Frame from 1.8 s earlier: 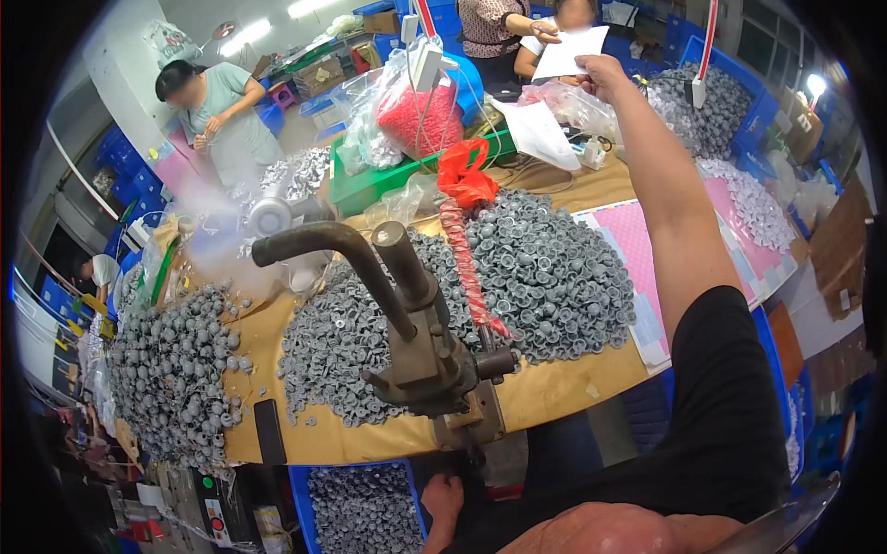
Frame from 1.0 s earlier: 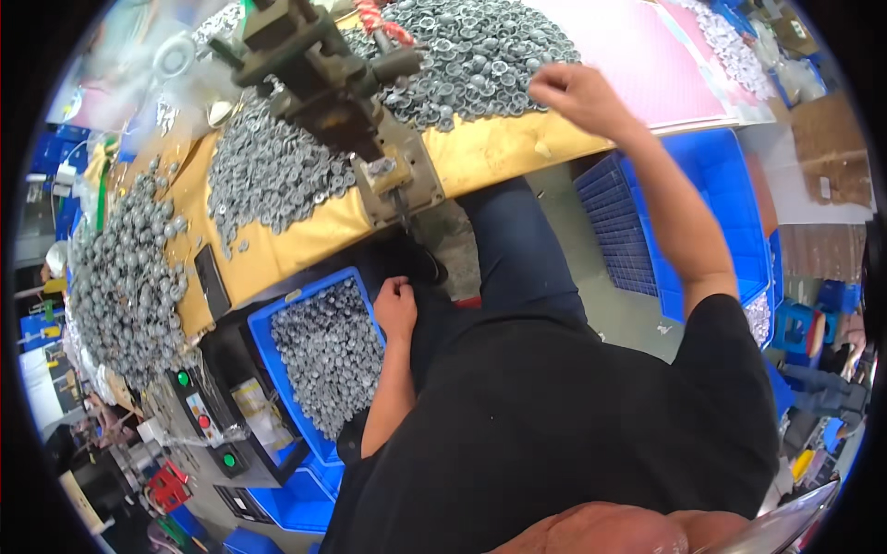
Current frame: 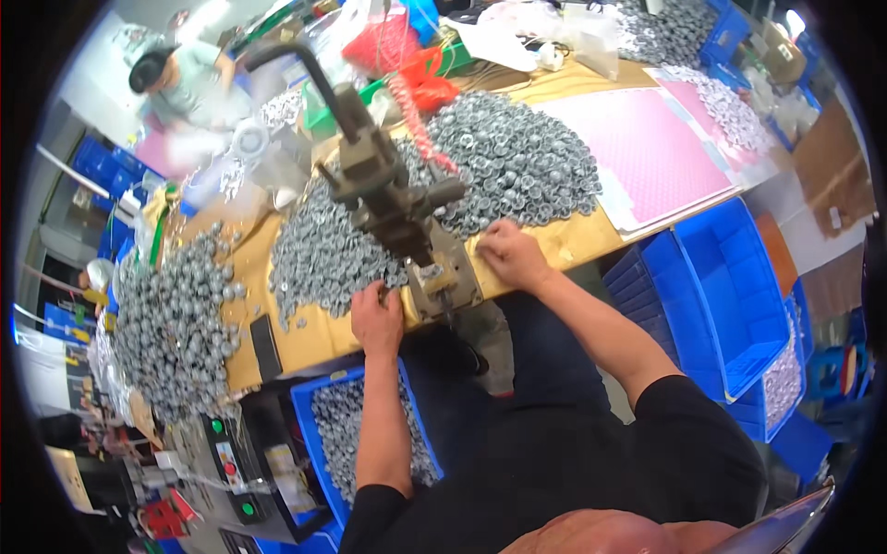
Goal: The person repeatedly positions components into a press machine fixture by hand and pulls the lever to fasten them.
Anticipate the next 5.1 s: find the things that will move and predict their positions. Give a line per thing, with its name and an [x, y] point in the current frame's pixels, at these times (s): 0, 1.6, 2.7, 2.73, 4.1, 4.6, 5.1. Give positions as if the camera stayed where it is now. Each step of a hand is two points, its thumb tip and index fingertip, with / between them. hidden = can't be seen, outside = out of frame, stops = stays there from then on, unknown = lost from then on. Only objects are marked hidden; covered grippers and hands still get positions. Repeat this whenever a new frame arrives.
press lever with red and white wrapping: [412, 119] [412, 119] [412, 119] [412, 119] hidden [488, 227] [479, 139]
grey plastic cap: [431, 271] [431, 271] [431, 271] [431, 271] [431, 271] [431, 271] [410, 276]
small grey disc: hidden [401, 291] [421, 270] [422, 270] [439, 261] [438, 264] [414, 271]
left hand: [393, 291]/[382, 284] [411, 294]/[400, 292] [429, 275]/[420, 260] [430, 275]/[421, 260] [431, 264]/[425, 252] [425, 269]/[419, 254] [410, 278]/[406, 271]
right hand: [485, 252]/[484, 249] [487, 253]/[489, 246] [482, 245]/[478, 229] [474, 249]/[473, 236] outside/[388, 41] [470, 348]/[468, 325] [418, 82]/[417, 121]

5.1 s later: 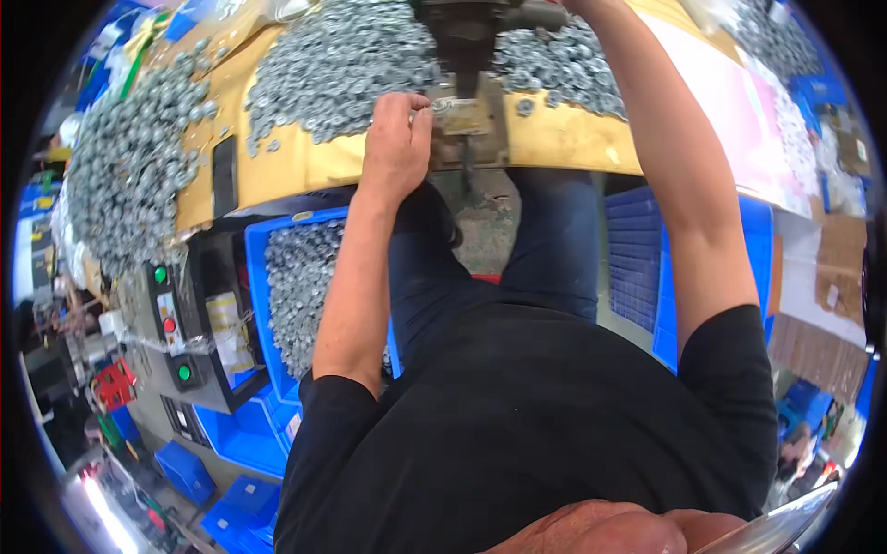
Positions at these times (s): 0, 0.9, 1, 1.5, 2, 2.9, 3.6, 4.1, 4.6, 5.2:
press lever with red and white wrapping: [557, 4] hidden hidden hidden hidden hidden [583, 80] [544, 3] outside outside
grey plastic cap: [525, 107] [516, 104] [496, 106] [473, 105] [472, 106] [480, 104] [480, 104] [414, 120] hidden hidden
small grey disc: hidden [394, 134] [396, 138] [400, 132] [412, 129] [476, 100] [476, 103] [414, 120] hidden hidden
grey plastic cap: hidden hidden hidden hidden hidden hidden hidden hidden [552, 95] [476, 101]
left hand: [432, 111]/[428, 102] [389, 135]/[385, 132] [390, 137]/[386, 131] [397, 136]/[388, 131] [407, 133]/[402, 127] [466, 100]/[459, 93] [462, 110]/[457, 95] [403, 127]/[399, 121] [383, 146]/[377, 130] [423, 116]/[427, 96]
right hand: outside [518, 108]/[522, 104] [501, 107]/[506, 102] [478, 106]/[479, 94] [480, 102]/[485, 97] outside [569, 184]/[582, 184] outside [554, 99]/[557, 94] [480, 106]/[483, 88]

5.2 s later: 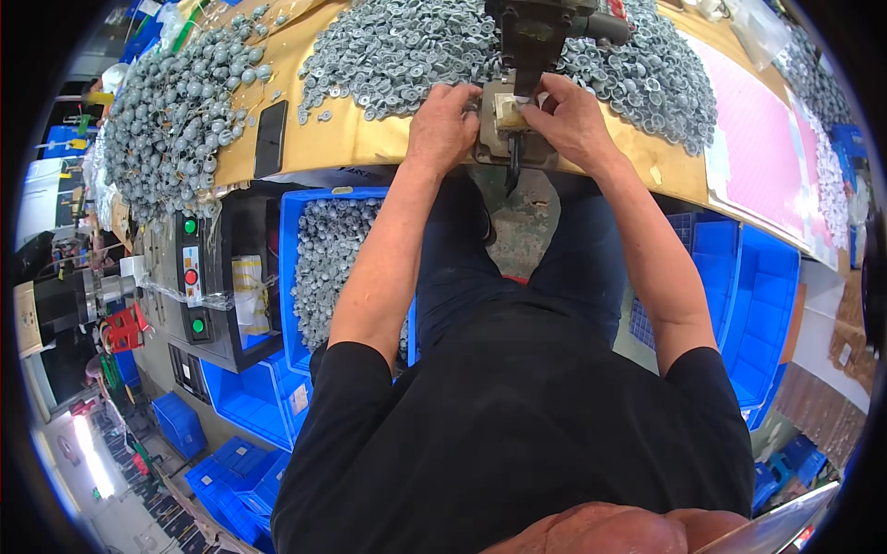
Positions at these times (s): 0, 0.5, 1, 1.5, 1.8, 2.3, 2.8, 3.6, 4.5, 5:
press lever with red and white wrapping: [617, 8] [617, 8] [617, 8] hidden hidden hidden hidden hidden [608, 31] [615, 6]
grey plastic cap: [523, 102] [517, 103] [519, 107] [519, 107] [520, 105] [520, 104] [520, 105] [521, 106] [406, 143] hidden
small grey disc: hidden [462, 117] [463, 123] [502, 105] [518, 102] [517, 102] [518, 102] [519, 103] [406, 143] hidden
left hand: [470, 112]/[475, 92] [460, 125]/[460, 114] [466, 133]/[455, 115] [490, 108]/[488, 97] [509, 104]/[506, 92] [510, 103]/[504, 92] [510, 103]/[504, 94] [510, 103]/[503, 94] [397, 147]/[394, 137] [417, 119]/[408, 107]

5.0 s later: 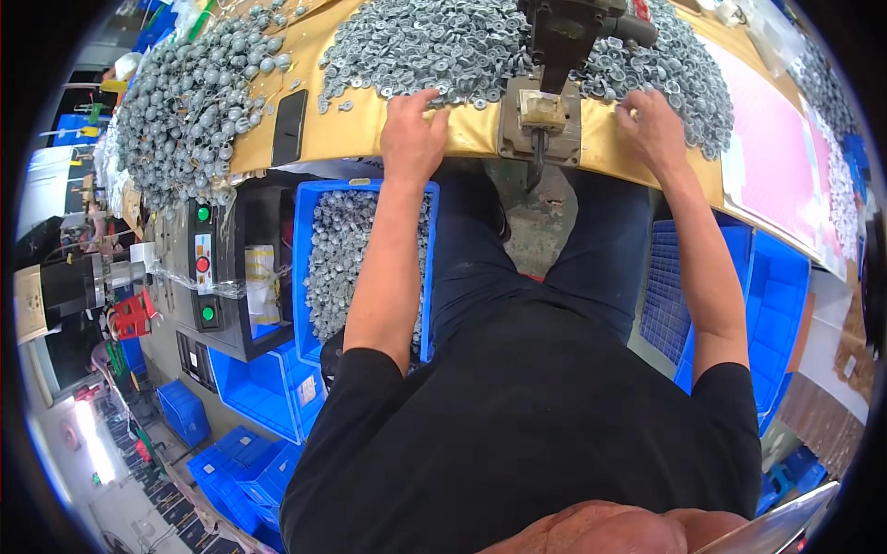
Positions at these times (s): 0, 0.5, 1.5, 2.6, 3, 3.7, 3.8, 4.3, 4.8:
press lever with red and white wrapping: [640, 8] [640, 8] hidden hidden hidden hidden hidden [656, 77] [652, 36]
grey plastic cap: [622, 107] [553, 99] [549, 103] [547, 103] [548, 103] [548, 104] [548, 104] [548, 104] [532, 100]
small grey disc: hidden [460, 100] [465, 118] [438, 115] [534, 98] [547, 101] [545, 99] [544, 104] [530, 100]
left hand: [443, 111]/[434, 98] [466, 106]/[460, 91] [472, 121]/[455, 113] [441, 122]/[430, 114] [522, 100]/[518, 90] [540, 99]/[530, 87] [538, 98]/[530, 87] [535, 106]/[527, 95] [510, 102]/[506, 98]
right hand: [622, 107]/[631, 106] [557, 103]/[567, 97] [585, 108]/[584, 107] [558, 102]/[586, 98] [556, 103]/[584, 99] [580, 83]/[588, 89] [629, 33]/[601, 42] [639, 134]/[634, 124] outside

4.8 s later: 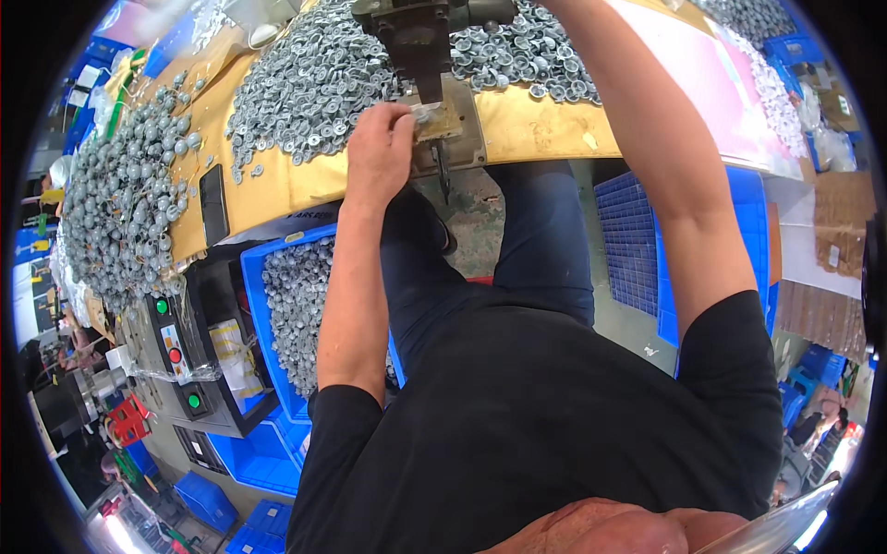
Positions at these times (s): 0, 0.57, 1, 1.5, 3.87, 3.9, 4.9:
press lever with red and white wrapping: [520, 8] outside outside outside [514, 4] [517, 6] hidden
grey plastic cap: hidden [541, 91] [507, 89] [445, 107] [398, 123] [386, 129] hidden
small grey disc: hidden hidden [360, 137] [342, 156] [398, 123] [386, 129] hidden
left hand: [403, 123]/[400, 119] [340, 180]/[327, 170] [357, 138]/[350, 136] [343, 158]/[333, 152] [386, 125]/[385, 122] [371, 139]/[370, 135] [348, 148]/[333, 148]
right hand: outside [544, 91]/[548, 84] [510, 93]/[515, 87] [446, 110]/[453, 96] outside outside [473, 99]/[476, 91]

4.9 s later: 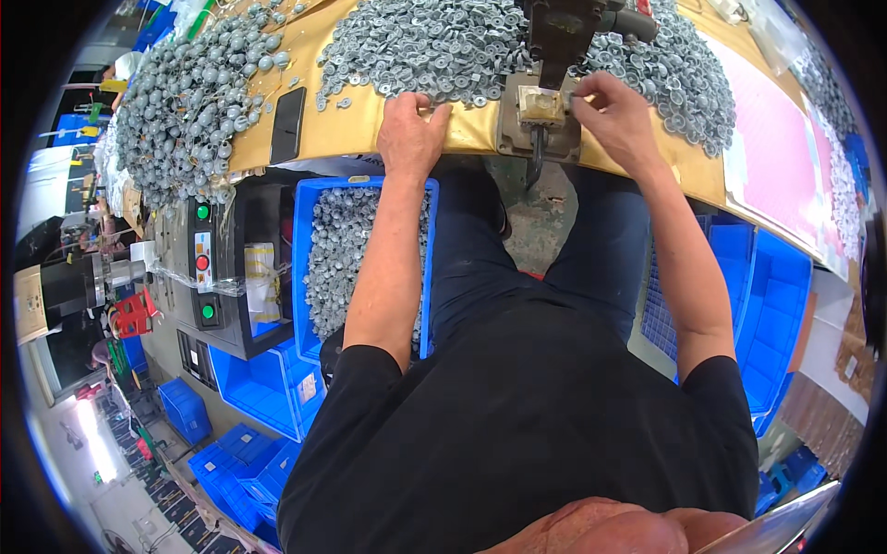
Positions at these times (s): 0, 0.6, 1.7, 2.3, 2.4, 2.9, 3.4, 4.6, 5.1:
grey plastic cap: [570, 100] [540, 99] [543, 99] [544, 100] [543, 99] [545, 103] [545, 103] hidden hidden
small grey disc: hidden [439, 114] [453, 119] [528, 96] [537, 97] [542, 99] [535, 101] hidden hidden
grey plastic cap: hidden hidden hidden hidden hidden hidden hidden [633, 108] [549, 95]
small grey disc: hidden hidden hidden hidden hidden hidden hidden [451, 106] [428, 112]
left hand: [442, 107]/[426, 104] [441, 121]/[433, 113] [455, 127]/[445, 117] [514, 98]/[512, 90] [527, 97]/[524, 89] [535, 96]/[524, 85] [529, 99]/[522, 88] [455, 113]/[445, 95] [431, 120]/[425, 101]
right hand: [579, 98]/[582, 92] [547, 104]/[553, 90] [553, 96]/[559, 91] [553, 93]/[558, 92] [553, 93]/[557, 91] [571, 66]/[566, 67] [666, 142]/[652, 122] [633, 111]/[642, 109] [543, 102]/[560, 95]

